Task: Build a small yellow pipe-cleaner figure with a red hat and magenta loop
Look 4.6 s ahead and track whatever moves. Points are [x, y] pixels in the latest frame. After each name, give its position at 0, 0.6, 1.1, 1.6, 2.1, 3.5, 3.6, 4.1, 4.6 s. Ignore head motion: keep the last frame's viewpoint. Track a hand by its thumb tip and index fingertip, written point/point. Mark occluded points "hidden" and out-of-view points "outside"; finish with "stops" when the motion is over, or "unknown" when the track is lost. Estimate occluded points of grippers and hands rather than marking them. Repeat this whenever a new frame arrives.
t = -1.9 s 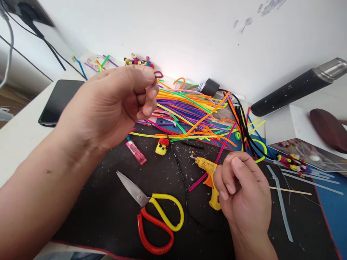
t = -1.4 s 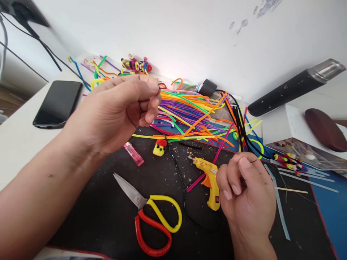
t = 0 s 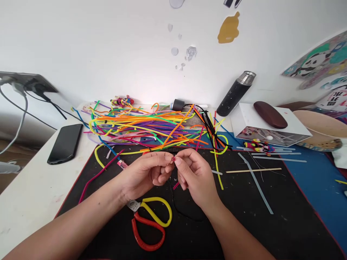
left hand: [176, 158]/[169, 168] [176, 163]/[170, 170] [175, 157]/[171, 163] [180, 163]/[169, 167] [177, 158]/[167, 162] [171, 162]/[168, 163] stops
right hand: [174, 156]/[176, 162] [174, 158]/[173, 162] [174, 157]/[176, 165] [172, 159]/[173, 165] [173, 157]/[174, 165] [172, 162]/[175, 169] stops

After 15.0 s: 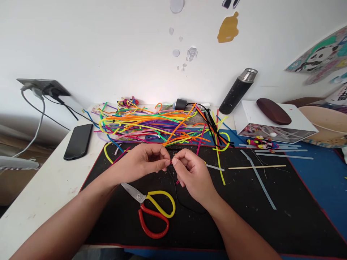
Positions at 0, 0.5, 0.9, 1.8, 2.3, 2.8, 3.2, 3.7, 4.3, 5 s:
left hand: [172, 163]/[168, 166] [173, 161]/[167, 165] [174, 164]/[168, 166] [172, 164]/[163, 165] [171, 164]/[163, 166] [171, 166]/[164, 165] [171, 164]/[165, 164] [172, 163]/[165, 163] [172, 157]/[166, 159] [173, 161]/[166, 163]

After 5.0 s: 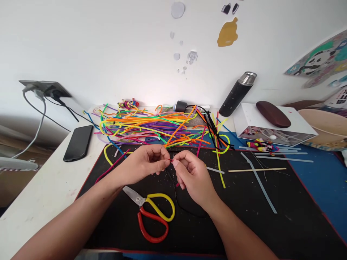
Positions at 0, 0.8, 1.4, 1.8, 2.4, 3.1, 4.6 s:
left hand: [173, 163]/[166, 165] [171, 164]/[166, 165] [174, 162]/[166, 164] [171, 157]/[163, 161] [171, 159]/[165, 163] [174, 160]/[167, 163] [172, 168]/[166, 168]

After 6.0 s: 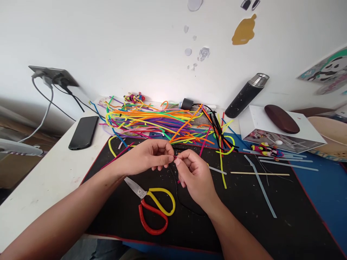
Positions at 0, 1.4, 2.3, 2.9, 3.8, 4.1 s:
left hand: [178, 159]/[171, 161] [159, 130]/[151, 138] [174, 157]/[168, 160] [175, 160]/[168, 163] stops

